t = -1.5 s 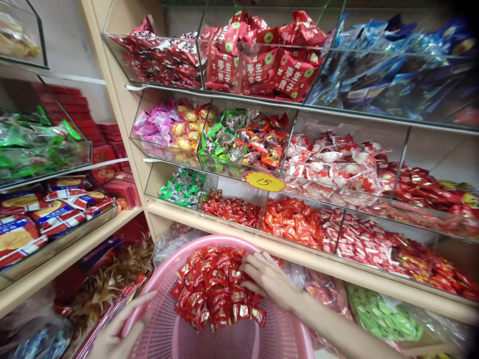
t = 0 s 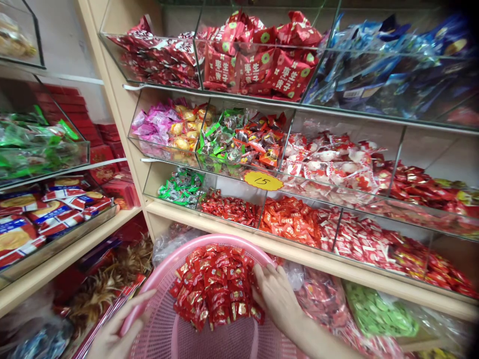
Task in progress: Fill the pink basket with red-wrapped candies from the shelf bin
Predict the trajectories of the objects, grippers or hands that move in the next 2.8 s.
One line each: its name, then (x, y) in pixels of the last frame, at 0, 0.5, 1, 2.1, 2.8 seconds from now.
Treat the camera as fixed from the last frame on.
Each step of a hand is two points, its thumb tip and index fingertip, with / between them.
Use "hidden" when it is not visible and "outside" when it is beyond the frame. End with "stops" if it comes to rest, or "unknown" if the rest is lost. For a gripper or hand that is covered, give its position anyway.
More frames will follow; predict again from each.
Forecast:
right hand: (259, 283)/(255, 278) (265, 283)/(261, 285) (257, 280)/(260, 285) (253, 265)/(255, 270) (249, 263)/(252, 269)

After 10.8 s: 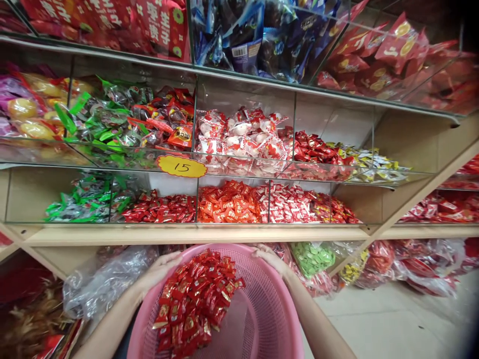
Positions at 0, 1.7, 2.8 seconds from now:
pink plastic basket: (215, 309) (214, 294) (212, 303)
left hand: (188, 256)/(193, 254) (197, 247)/(203, 256) (192, 249)/(200, 247)

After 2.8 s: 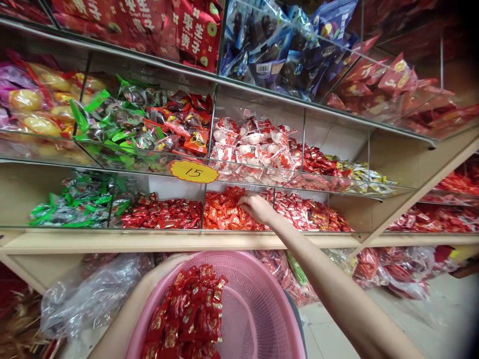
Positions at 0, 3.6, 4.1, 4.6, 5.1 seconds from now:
pink plastic basket: (217, 314) (216, 327) (217, 330) (216, 330) (215, 321)
orange-red wrapped candy: hidden (231, 304) (231, 301) (230, 298) (227, 293)
right hand: (242, 206)/(238, 207) (229, 285)/(224, 285) (253, 311)/(238, 301) (241, 309)/(237, 301) (242, 305)/(234, 295)

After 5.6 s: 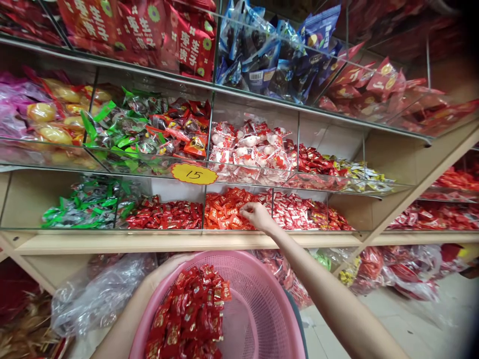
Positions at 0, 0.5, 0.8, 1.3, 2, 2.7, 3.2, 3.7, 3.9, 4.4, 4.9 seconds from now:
pink plastic basket: (217, 314) (217, 314) (217, 315) (217, 322) (218, 327) (218, 326) (217, 310) (217, 299) (216, 299) (216, 306) (216, 318)
orange-red wrapped candy: hidden hidden (239, 213) (241, 209) (235, 287) (234, 292) (233, 287) (232, 281) stops
orange-red wrapped candy: hidden hidden hidden hidden hidden hidden hidden hidden hidden (234, 212) (241, 249)
left hand: (197, 256)/(203, 255) (196, 255)/(204, 255) (197, 254)/(204, 255) (197, 256)/(204, 255) (196, 256)/(203, 255) (195, 255)/(201, 255) (195, 251)/(202, 254) (192, 250)/(199, 257) (189, 249)/(197, 255) (194, 250)/(200, 257) (195, 252)/(202, 259)
right hand: (242, 211)/(240, 213) (239, 212)/(239, 217) (238, 211)/(240, 214) (240, 208)/(242, 212) (245, 286)/(244, 289) (243, 284)/(238, 286) (238, 274)/(233, 276) (241, 216)/(239, 218) (234, 212)/(231, 211) (235, 211)/(235, 214) (248, 234)/(246, 242)

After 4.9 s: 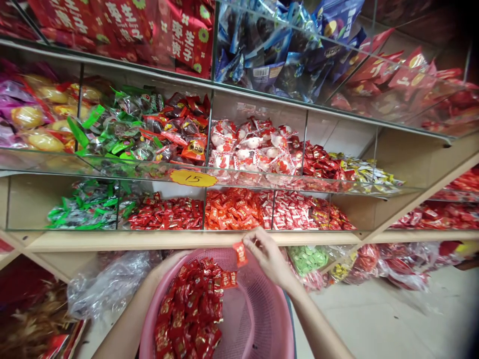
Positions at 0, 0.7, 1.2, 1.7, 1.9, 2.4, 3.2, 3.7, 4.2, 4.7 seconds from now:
pink plastic basket: (217, 310) (216, 311) (215, 309) (216, 303) (216, 302) (217, 299) (215, 305) (215, 309) (216, 310) (215, 305)
orange-red wrapped candy: (240, 253) (230, 272) (226, 273) stops
orange-red wrapped candy: hidden hidden hidden hidden hidden hidden (235, 245) (233, 287) (228, 296) (227, 297)
right hand: (248, 239)/(246, 246) (234, 268)/(234, 269) (233, 269)/(232, 270) (232, 264)/(229, 266) (235, 266)/(231, 264) (246, 227)/(243, 227) (244, 235)/(242, 242) (236, 278)/(237, 281) (232, 288)/(233, 292) (231, 287)/(234, 289)

